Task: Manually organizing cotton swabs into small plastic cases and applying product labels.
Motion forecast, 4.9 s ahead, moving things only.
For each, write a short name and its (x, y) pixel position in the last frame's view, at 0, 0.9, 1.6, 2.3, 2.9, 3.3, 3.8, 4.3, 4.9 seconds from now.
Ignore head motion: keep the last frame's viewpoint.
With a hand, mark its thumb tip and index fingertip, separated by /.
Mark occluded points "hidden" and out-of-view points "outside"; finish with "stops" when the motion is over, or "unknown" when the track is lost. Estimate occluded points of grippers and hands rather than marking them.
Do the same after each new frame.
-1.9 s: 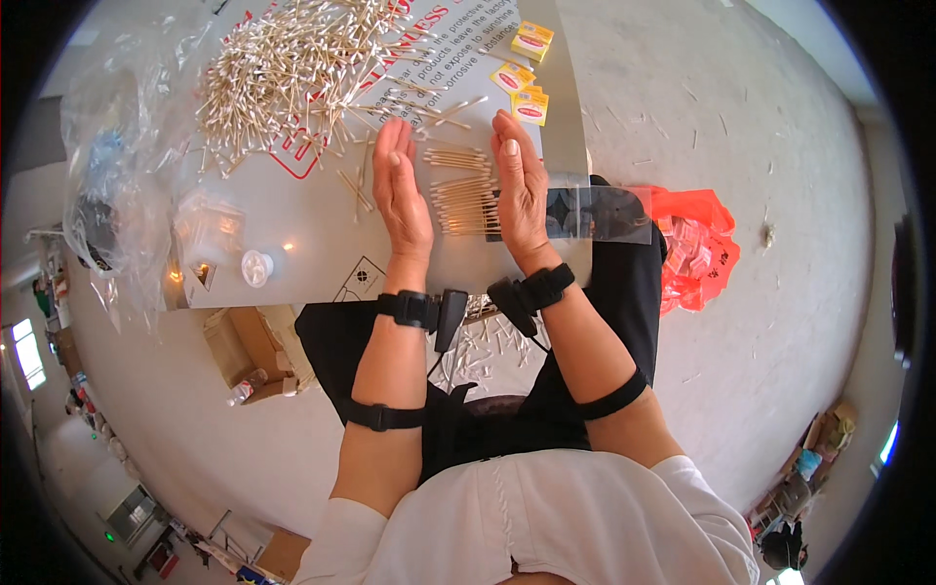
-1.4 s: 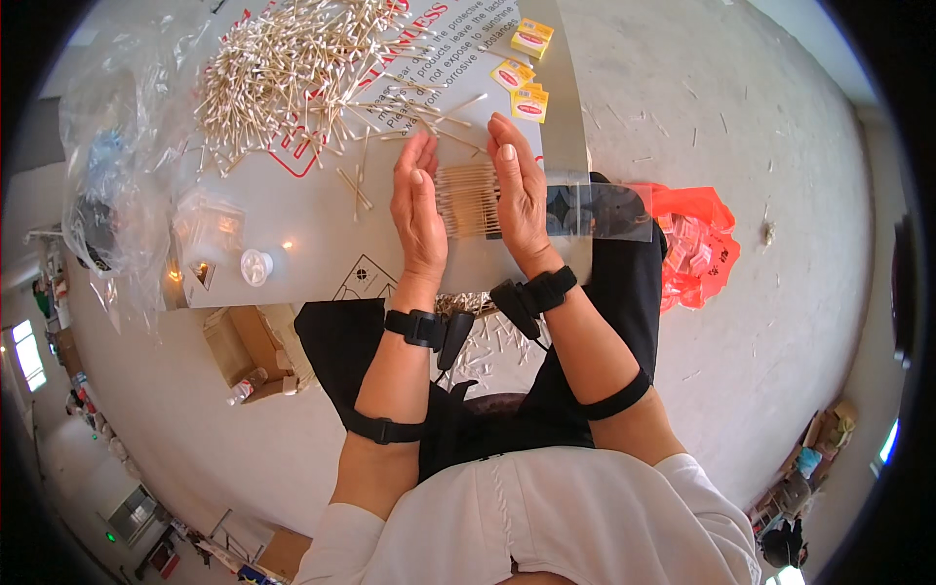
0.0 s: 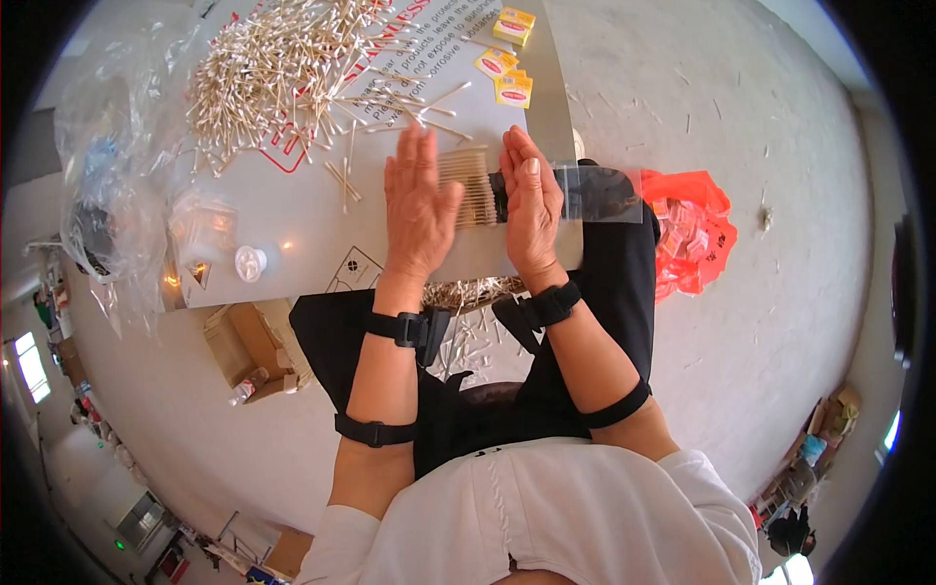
left hand: (453, 182)/(416, 130) (416, 166)/(402, 130) (452, 257)/(421, 213) (485, 253)/(448, 195) (501, 247)/(466, 184) stops
right hand: (536, 157)/(516, 131) (505, 145)/(494, 120) (522, 240)/(517, 212) (523, 225)/(519, 200) (512, 219)/(507, 213) (508, 217)/(506, 207) (512, 221)/(508, 211) (509, 229)/(505, 218) (506, 225)/(501, 214)

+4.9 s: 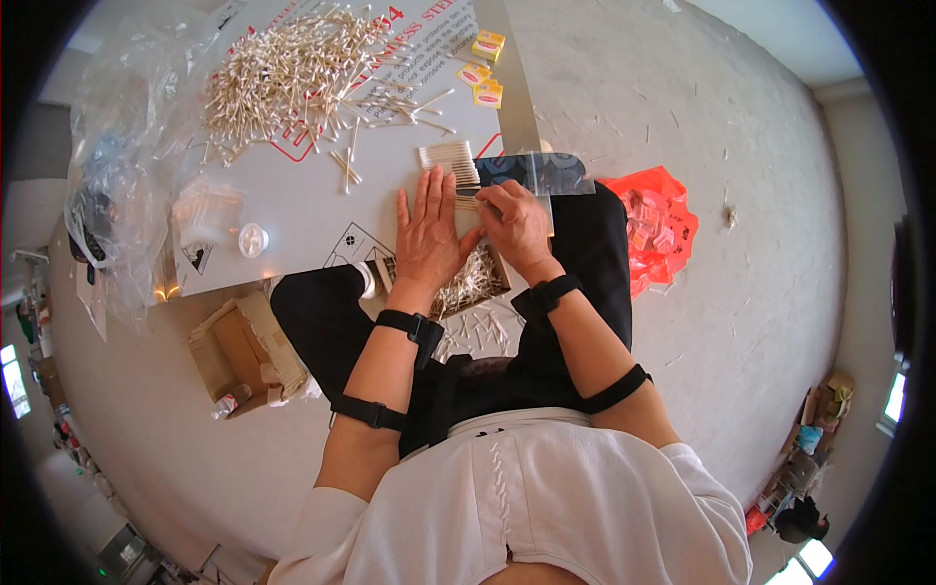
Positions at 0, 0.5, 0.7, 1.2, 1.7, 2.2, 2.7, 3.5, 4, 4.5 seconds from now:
right hand: (484, 208)/(480, 198) (481, 200)/(480, 184) (482, 201)/(480, 183) (491, 210)/(488, 202) (487, 213)/(485, 205) (485, 202)/(485, 183) (484, 197)/(482, 184) (482, 180)/(481, 172) (472, 170)/(471, 165) (470, 163)/(471, 156)

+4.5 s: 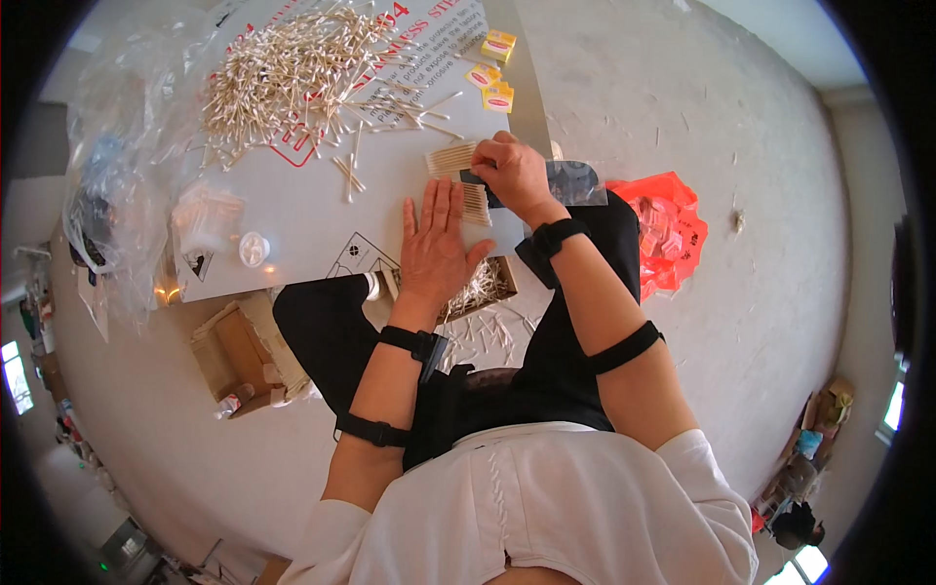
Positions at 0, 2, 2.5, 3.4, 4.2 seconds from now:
left hand: (490, 240)/(454, 185) (455, 203)/(440, 166) (466, 221)/(455, 176) (483, 231)/(459, 182) (483, 241)/(458, 183)
right hand: (477, 169)/(479, 163) (493, 178)/(489, 159) (498, 188)/(491, 165) (473, 148)/(471, 139) (498, 187)/(494, 161)

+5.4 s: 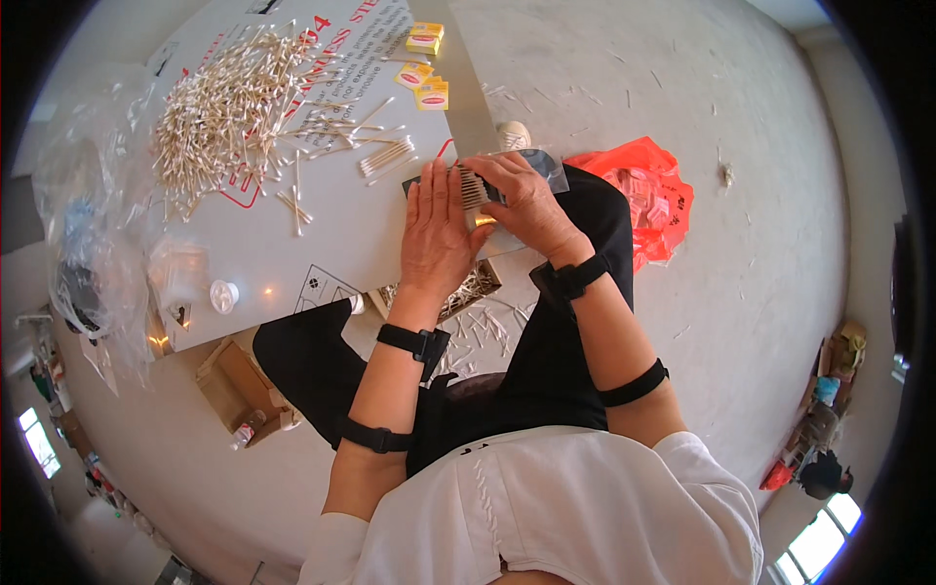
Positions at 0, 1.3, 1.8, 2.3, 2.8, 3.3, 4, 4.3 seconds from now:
small clear plastic bag: (537, 168) (543, 172) (548, 173) (505, 229) (503, 216) (508, 222) stops
left hand: (489, 227)/(453, 168) (433, 182)/(418, 151) (480, 220)/(452, 164) unknown
right hand: (490, 209)/(468, 159) (496, 151)/(489, 131) (495, 203)/(488, 164) (497, 170)/(500, 169) (484, 161)/(493, 159) (495, 162)/(507, 154) (500, 169)/(511, 159) (497, 172)/(510, 166)

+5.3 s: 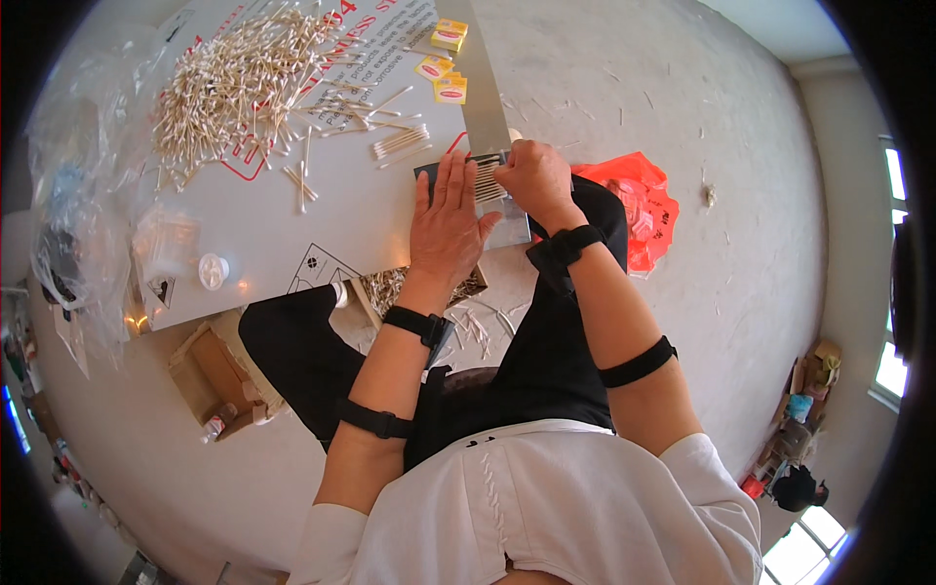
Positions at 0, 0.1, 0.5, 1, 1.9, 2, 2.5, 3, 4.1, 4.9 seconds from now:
row of wooden cotton swabs: (487, 180) (487, 179) (491, 176) (493, 179) (485, 180) (486, 180) (488, 177) (488, 176) (466, 185) (470, 179)
small clear plastic bag: (510, 221) (510, 221) (511, 222) (511, 224) (526, 169) (527, 169) (527, 170) (526, 168) (510, 174) (506, 174)
right hand: (501, 166)/(513, 167) (503, 167)/(514, 170) (500, 166)/(511, 169) (497, 169)/(510, 176) (511, 176)/(506, 176) (507, 180)/(504, 174) (501, 191)/(503, 177) (498, 187)/(501, 176) (482, 206)/(489, 205) (481, 205)/(488, 195)

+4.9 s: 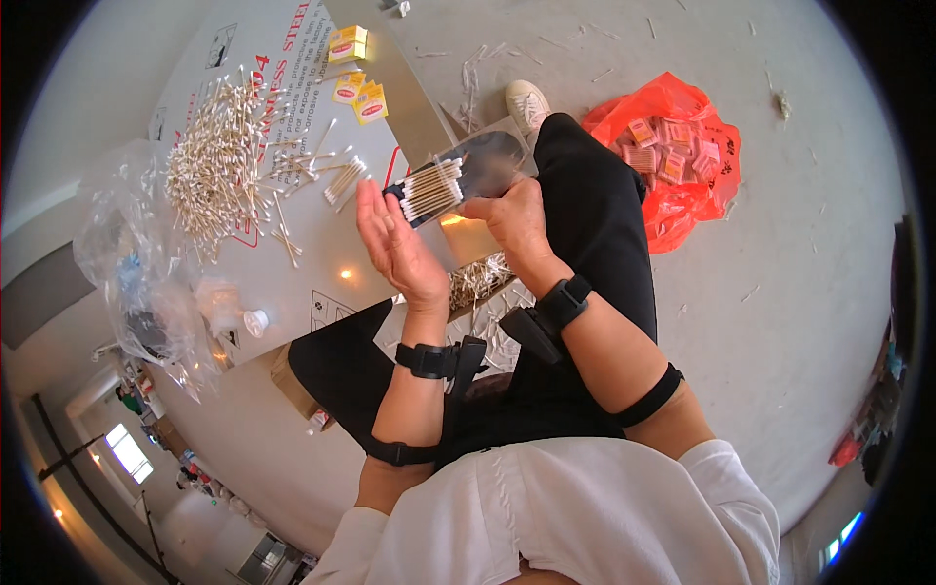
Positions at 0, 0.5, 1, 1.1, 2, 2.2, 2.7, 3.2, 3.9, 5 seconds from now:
row of wooden cotton swabs: (431, 189) (441, 185) (440, 185) (442, 184) (440, 181) (441, 181) (442, 180) stops
left hand: (389, 213)/(364, 182) (384, 241)/(364, 204) (416, 220)/(386, 195) (417, 227)/(412, 210) (425, 216)/(414, 207) (420, 213)/(410, 205) (427, 215)/(421, 213) (436, 210)/(434, 208) (374, 181)/(368, 150) (383, 209)/(366, 185)
right hand: (460, 208)/(468, 193) (463, 208)/(467, 193) (462, 210)/(467, 195) (461, 211)/(467, 197) (459, 209)/(467, 194) (465, 199)/(472, 189) (465, 197)/(467, 188) (466, 200)/(467, 189) (464, 198)/(467, 189) (476, 148)/(476, 151)

